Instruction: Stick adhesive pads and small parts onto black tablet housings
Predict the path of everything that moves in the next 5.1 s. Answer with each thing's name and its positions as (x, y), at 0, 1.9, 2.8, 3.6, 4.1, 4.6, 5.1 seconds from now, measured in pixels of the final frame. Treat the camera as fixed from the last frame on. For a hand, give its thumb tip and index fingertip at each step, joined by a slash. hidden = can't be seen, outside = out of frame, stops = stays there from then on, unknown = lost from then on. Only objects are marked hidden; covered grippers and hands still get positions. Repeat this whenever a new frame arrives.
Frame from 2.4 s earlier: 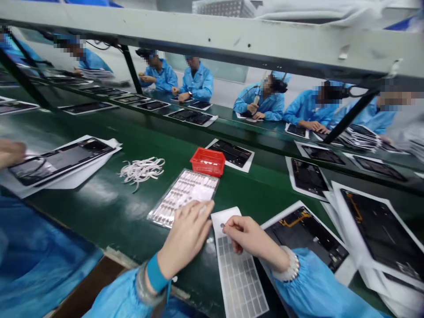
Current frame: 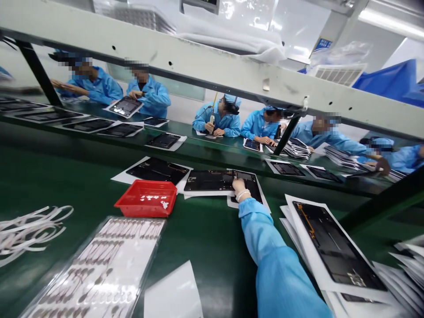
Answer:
black tablet housing on white liner: (211, 181) (159, 187) stops
black tablet housing on white liner: (248, 187) (243, 201) outside stops
white sheet of gray adhesive pads: (176, 300) (176, 300) outside outside outside outside outside
right hand: (229, 177)/(233, 176) (262, 212)/(260, 209) outside (180, 316)/(177, 311) outside outside outside

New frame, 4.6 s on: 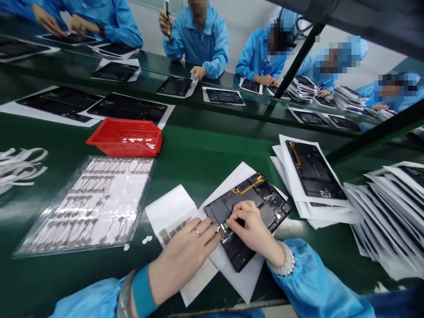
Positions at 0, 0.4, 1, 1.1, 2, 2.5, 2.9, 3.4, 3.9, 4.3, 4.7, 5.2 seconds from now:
left hand: (211, 241)/(220, 236) (208, 241)/(220, 235) (209, 241)/(219, 236) (209, 241)/(219, 235) (215, 243)/(223, 238) (223, 240)/(223, 236) (223, 243)/(223, 233) (211, 248)/(205, 236) (116, 224)/(113, 221) (117, 222)/(106, 227) (108, 222)/(103, 227) (102, 221)/(107, 217)
right hand: (228, 219)/(228, 226) (226, 220)/(226, 228) (227, 220)/(227, 227) (226, 220)/(227, 227) (239, 207)/(239, 212) (235, 207)/(236, 213) (235, 207)/(236, 214) (236, 211)/(237, 215) (223, 214)/(227, 217) (195, 234)/(203, 242) (138, 260)/(146, 270) (109, 251)/(116, 259)

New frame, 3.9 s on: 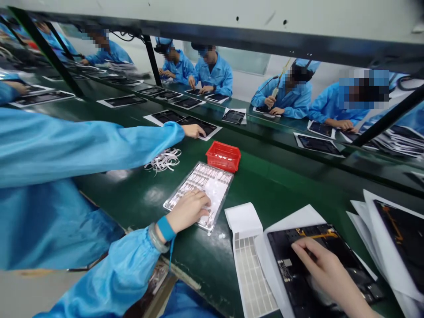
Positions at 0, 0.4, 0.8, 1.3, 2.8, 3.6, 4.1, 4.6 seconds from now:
coin motor with thin wires: hidden hidden hidden hidden (209, 210) (207, 211) (202, 183) (309, 280)
left hand: (209, 212)/(208, 209) (209, 211)/(204, 211) (207, 208)/(204, 210) (204, 206)/(207, 204) (212, 200)/(210, 203) (202, 212)/(208, 207) (199, 202)/(212, 192) (309, 299)/(302, 283)
right hand: (294, 247)/(294, 253) (274, 249)/(277, 262) (235, 245)/(237, 256) (216, 228)/(216, 236) (215, 242)/(218, 249) (206, 210)/(207, 215) (226, 213)/(228, 219) (324, 284)/(322, 294)

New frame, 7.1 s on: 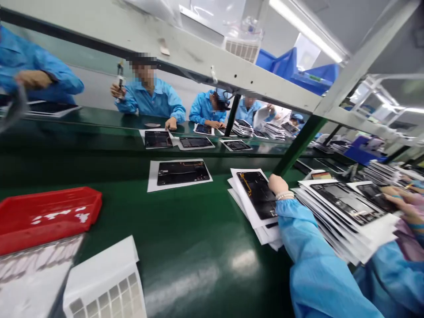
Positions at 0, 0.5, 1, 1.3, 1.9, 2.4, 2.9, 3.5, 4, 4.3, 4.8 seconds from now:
black tablet housing on white liner: (258, 193) (259, 193) (258, 193) (257, 194) (248, 198) (227, 307) (220, 311) stops
white sheet of gray adhesive pads: (105, 292) (105, 292) (105, 292) (105, 292) (105, 292) (105, 292) (105, 292) outside outside (126, 313) (126, 313)
small gray adhesive pad: hidden hidden hidden hidden hidden hidden hidden hidden (126, 305) outside outside
right hand: (262, 179)/(265, 175) (273, 191)/(277, 189) (273, 189)/(277, 187) (273, 189)/(270, 189) (266, 185)/(266, 195) (254, 290)/(258, 286) outside (101, 308)/(105, 306) (132, 303)/(131, 311) outside outside

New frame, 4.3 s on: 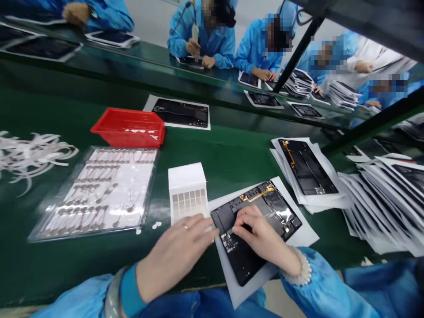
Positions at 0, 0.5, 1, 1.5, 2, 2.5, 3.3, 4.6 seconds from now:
left hand: (204, 236)/(213, 230) (215, 245)/(224, 243) (214, 246)/(225, 244) (216, 249)/(228, 244) (222, 251)/(230, 246) (230, 248)/(228, 247) (218, 246)/(215, 239) (108, 265)/(114, 253)
right hand: (234, 225)/(237, 232) (234, 226)/(235, 236) (235, 227)/(235, 236) (236, 228)/(235, 236) (249, 213)/(247, 216) (244, 215)/(244, 218) (245, 218)/(244, 220) (101, 248)/(125, 246)

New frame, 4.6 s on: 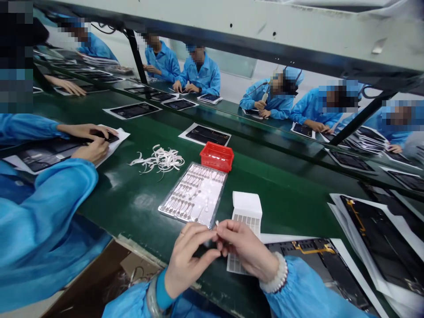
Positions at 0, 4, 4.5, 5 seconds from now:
black tablet housing on white liner: (386, 200) hidden (339, 164) hidden

